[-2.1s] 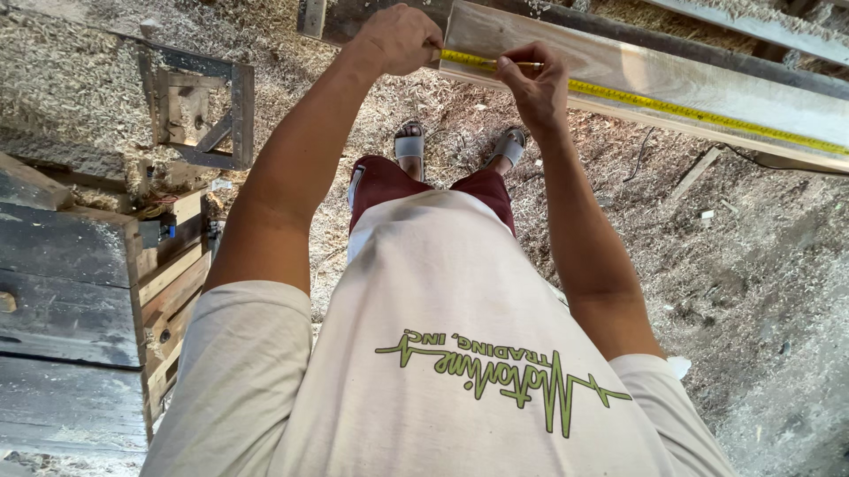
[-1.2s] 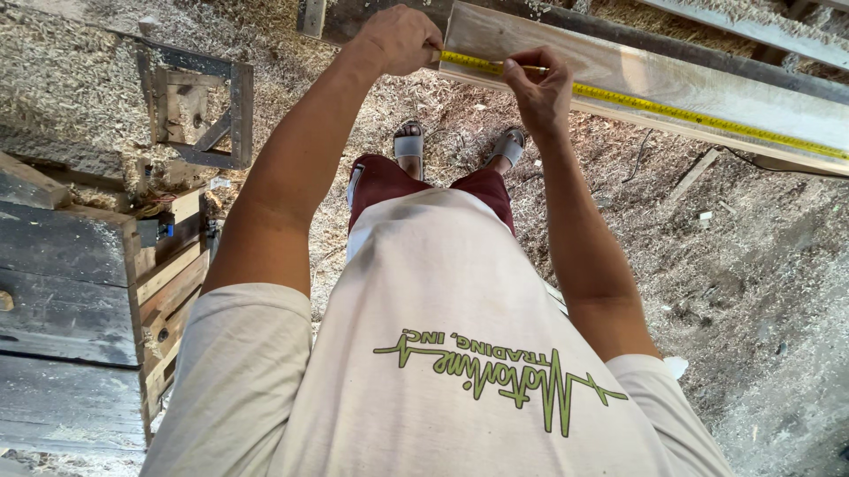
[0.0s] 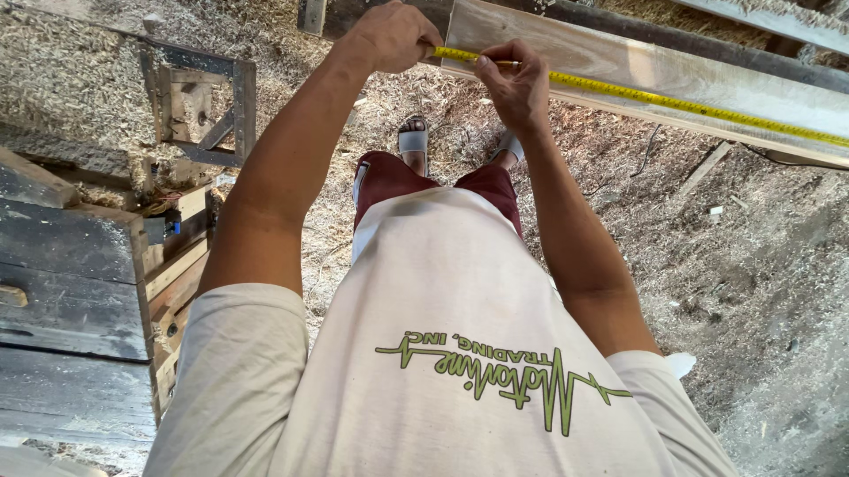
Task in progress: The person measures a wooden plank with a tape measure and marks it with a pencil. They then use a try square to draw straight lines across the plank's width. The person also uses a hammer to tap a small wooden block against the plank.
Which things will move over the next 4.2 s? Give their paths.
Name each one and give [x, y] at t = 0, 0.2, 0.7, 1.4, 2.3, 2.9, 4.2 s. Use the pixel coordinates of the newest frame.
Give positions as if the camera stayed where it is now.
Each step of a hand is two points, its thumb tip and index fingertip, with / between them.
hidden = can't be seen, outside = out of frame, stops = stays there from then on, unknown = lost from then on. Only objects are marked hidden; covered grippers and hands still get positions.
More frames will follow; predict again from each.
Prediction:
red and yellow tape measure: [624, 93] [624, 94] [623, 91] [621, 96] [611, 43] [338, 40] outside
yellow pencil: [505, 62] [502, 65] [498, 63] [491, 67] [495, 206] [497, 260] hidden
left hand: [426, 52]/[439, 45] [425, 52]/[439, 45] [425, 52]/[440, 46] [424, 49]/[442, 45] outside [380, 44]/[356, 28] [582, 276]/[552, 185]
right hand: [482, 61]/[484, 61] [478, 61]/[480, 62] [476, 60]/[479, 61] [475, 64]/[479, 66] [577, 185]/[582, 187] [505, 262]/[502, 260] [631, 261]/[615, 251]

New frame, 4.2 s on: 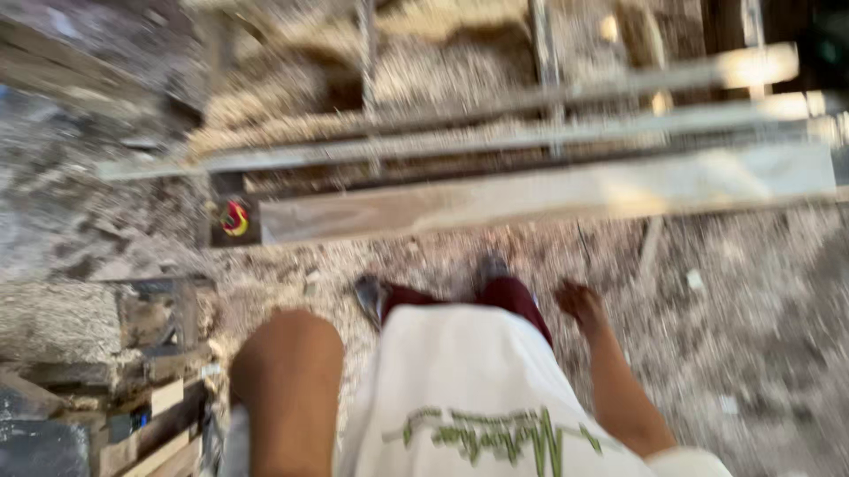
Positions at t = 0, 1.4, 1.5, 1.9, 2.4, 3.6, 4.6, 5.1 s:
yellow pencil: hidden hidden hidden hidden outside hidden [844, 266] [786, 325]
metal try square: hidden hidden hidden hidden hidden hidden outside [748, 238]
left hand: [210, 254]/[181, 212] [705, 140]/[697, 50] [721, 149]/[717, 69] [669, 160]/[629, 139] [684, 180]/[667, 166] [708, 184]/[679, 180] [779, 265]/[808, 253] [741, 233]/[730, 228]
right hand: [571, 283]/[558, 282] [721, 287]/[714, 278] [750, 267]/[740, 268] outside outside outside [834, 278]/[818, 281] [763, 325]/[751, 309]

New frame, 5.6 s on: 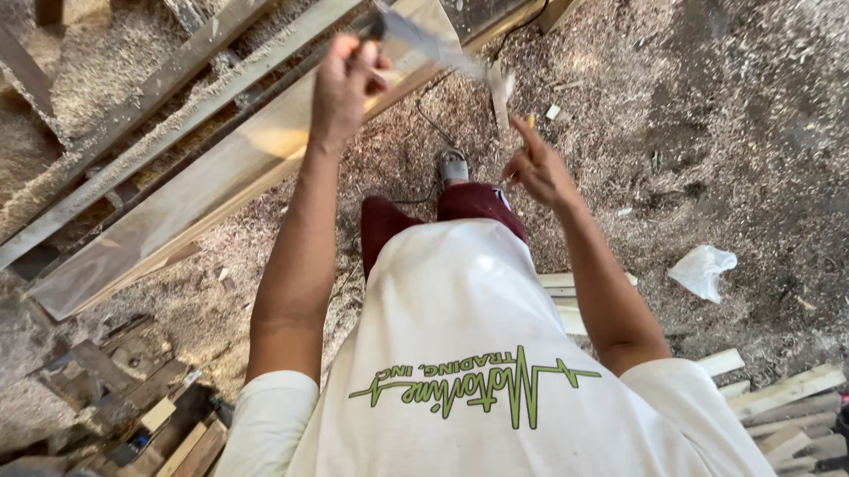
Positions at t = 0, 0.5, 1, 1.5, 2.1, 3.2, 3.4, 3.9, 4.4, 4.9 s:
yellow pencil: [529, 125] [504, 108] [475, 90] [428, 21] [461, 127] [512, 120] [507, 111] [497, 119] [466, 150] [463, 87]
metal try square: [427, 45] [399, 39] [412, 54] [412, 57] [413, 49] [430, 60] [436, 59] [251, 79] [341, 82] [391, 58]
left hand: [366, 49]/[369, 54] [403, 90]/[396, 60] [408, 93]/[415, 65] [417, 99]/[416, 67] [415, 96]/[416, 60] [407, 68]/[406, 62] [420, 66]/[415, 59] [283, 122]/[279, 99] [359, 122]/[340, 96] [390, 98]/[391, 78]
right hand: [519, 154]/[516, 120] [514, 139]/[513, 116] [486, 91]/[477, 87] [423, 20]/[423, 20] [472, 115]/[480, 126] [518, 124]/[514, 126] [515, 116]/[514, 123] [497, 135]/[497, 143] [460, 145]/[464, 149] [469, 93]/[463, 81]

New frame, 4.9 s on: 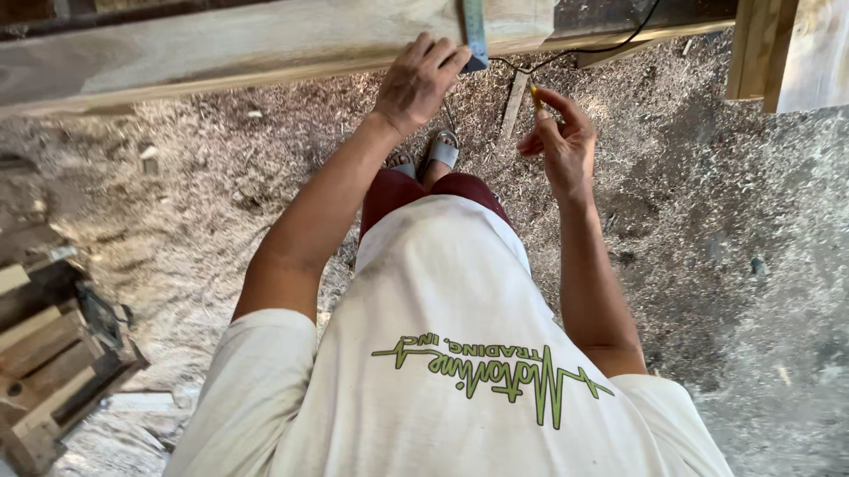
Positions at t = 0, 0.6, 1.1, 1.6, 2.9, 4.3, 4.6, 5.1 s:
yellow pencil: [537, 101] [566, 122] [461, 195] [393, 243] [476, 207] [535, 161] [524, 160] [509, 180]
metal try square: [474, 32] [466, 29] [427, 86] [415, 91] [466, 159] [470, 162] [481, 164] [483, 162]
left hand: [451, 71]/[464, 53] [435, 91]/[423, 60] [389, 192]/[398, 170] [405, 147]/[421, 130] [441, 183]/[457, 192] [449, 179]/[460, 196] [457, 173]/[470, 191] [462, 172]/[478, 187]
right hand: [542, 111]/[537, 94] [557, 118]/[549, 115] [413, 211]/[411, 208] [389, 234]/[392, 234] [475, 209]/[480, 213] [536, 168]/[528, 163] [527, 165]/[519, 162] [521, 182]/[518, 178]

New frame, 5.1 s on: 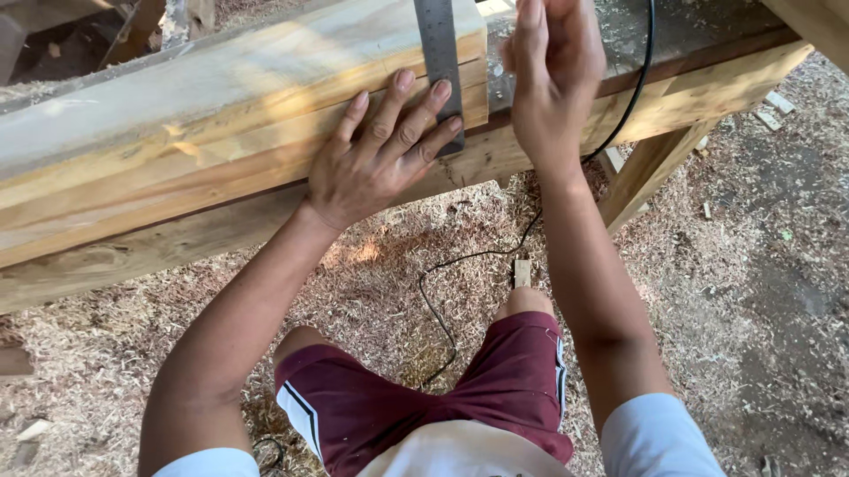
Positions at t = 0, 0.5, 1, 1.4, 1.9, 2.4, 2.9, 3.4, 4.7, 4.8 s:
yellow pencil: [497, 28] [487, 80] [485, 209] [485, 25] [508, 208] [474, 202] [464, 198] [508, 174] [406, 117] [405, 116]
metal try square: [439, 69] [443, 73] [445, 75] [450, 69] [403, 58] [270, 43] [320, 47] [290, 128] [366, 20] [363, 23]
left hand: [431, 154]/[453, 123] [431, 159]/[456, 125] [422, 143]/[447, 121] [427, 142]/[449, 95] [382, 130]/[395, 94] [316, 168]/[292, 128] [346, 187]/[341, 142] [324, 235]/[311, 200] [381, 183]/[383, 121] [380, 182]/[382, 121]
right hand: [526, 13]/[515, 11] [487, 112]/[497, 72] [483, 203]/[477, 182] [499, 88]/[505, 50] [513, 220]/[508, 200] [490, 213]/[483, 201] [467, 213]/[460, 188] [502, 195]/[495, 171] [405, 128]/[391, 89] [402, 126]/[388, 85]

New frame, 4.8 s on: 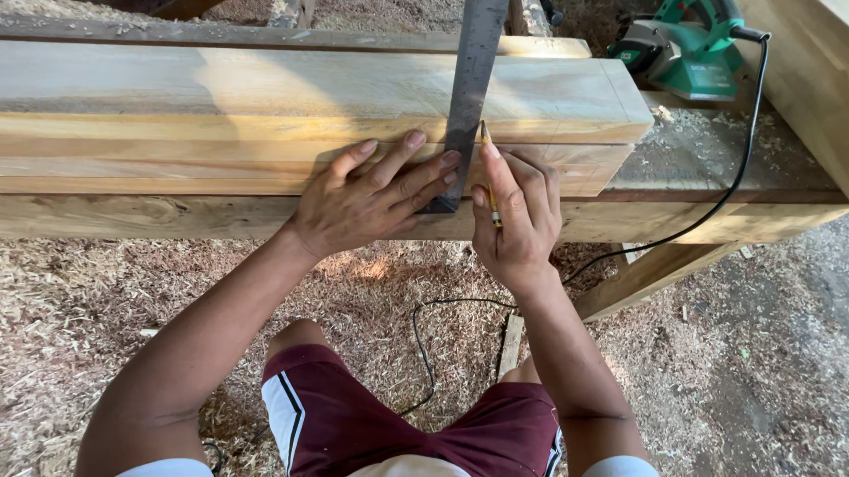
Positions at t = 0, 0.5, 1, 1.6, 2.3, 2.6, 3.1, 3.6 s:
yellow pencil: [490, 172] [474, 198] [508, 235] [464, 219] [421, 159] [462, 133] [532, 90] [453, 103]
metal try square: [471, 93] [461, 113] [434, 119] [393, 111] [396, 113] [386, 112] [323, 123] [215, 184]
left hand: [432, 221]/[458, 171] [423, 209]/[450, 171] [398, 210]/[419, 174] [369, 210]/[383, 167] [365, 207]/[380, 163] [352, 205]/[373, 159] [303, 186]/[305, 166] [205, 216]/[209, 193]
right hand: [481, 180]/[489, 144] [465, 221]/[471, 191] [502, 248]/[503, 223] [459, 225]/[460, 198] [414, 174]/[421, 143] [398, 251]/[391, 226] [468, 132]/[499, 75] [424, 176]/[432, 98]

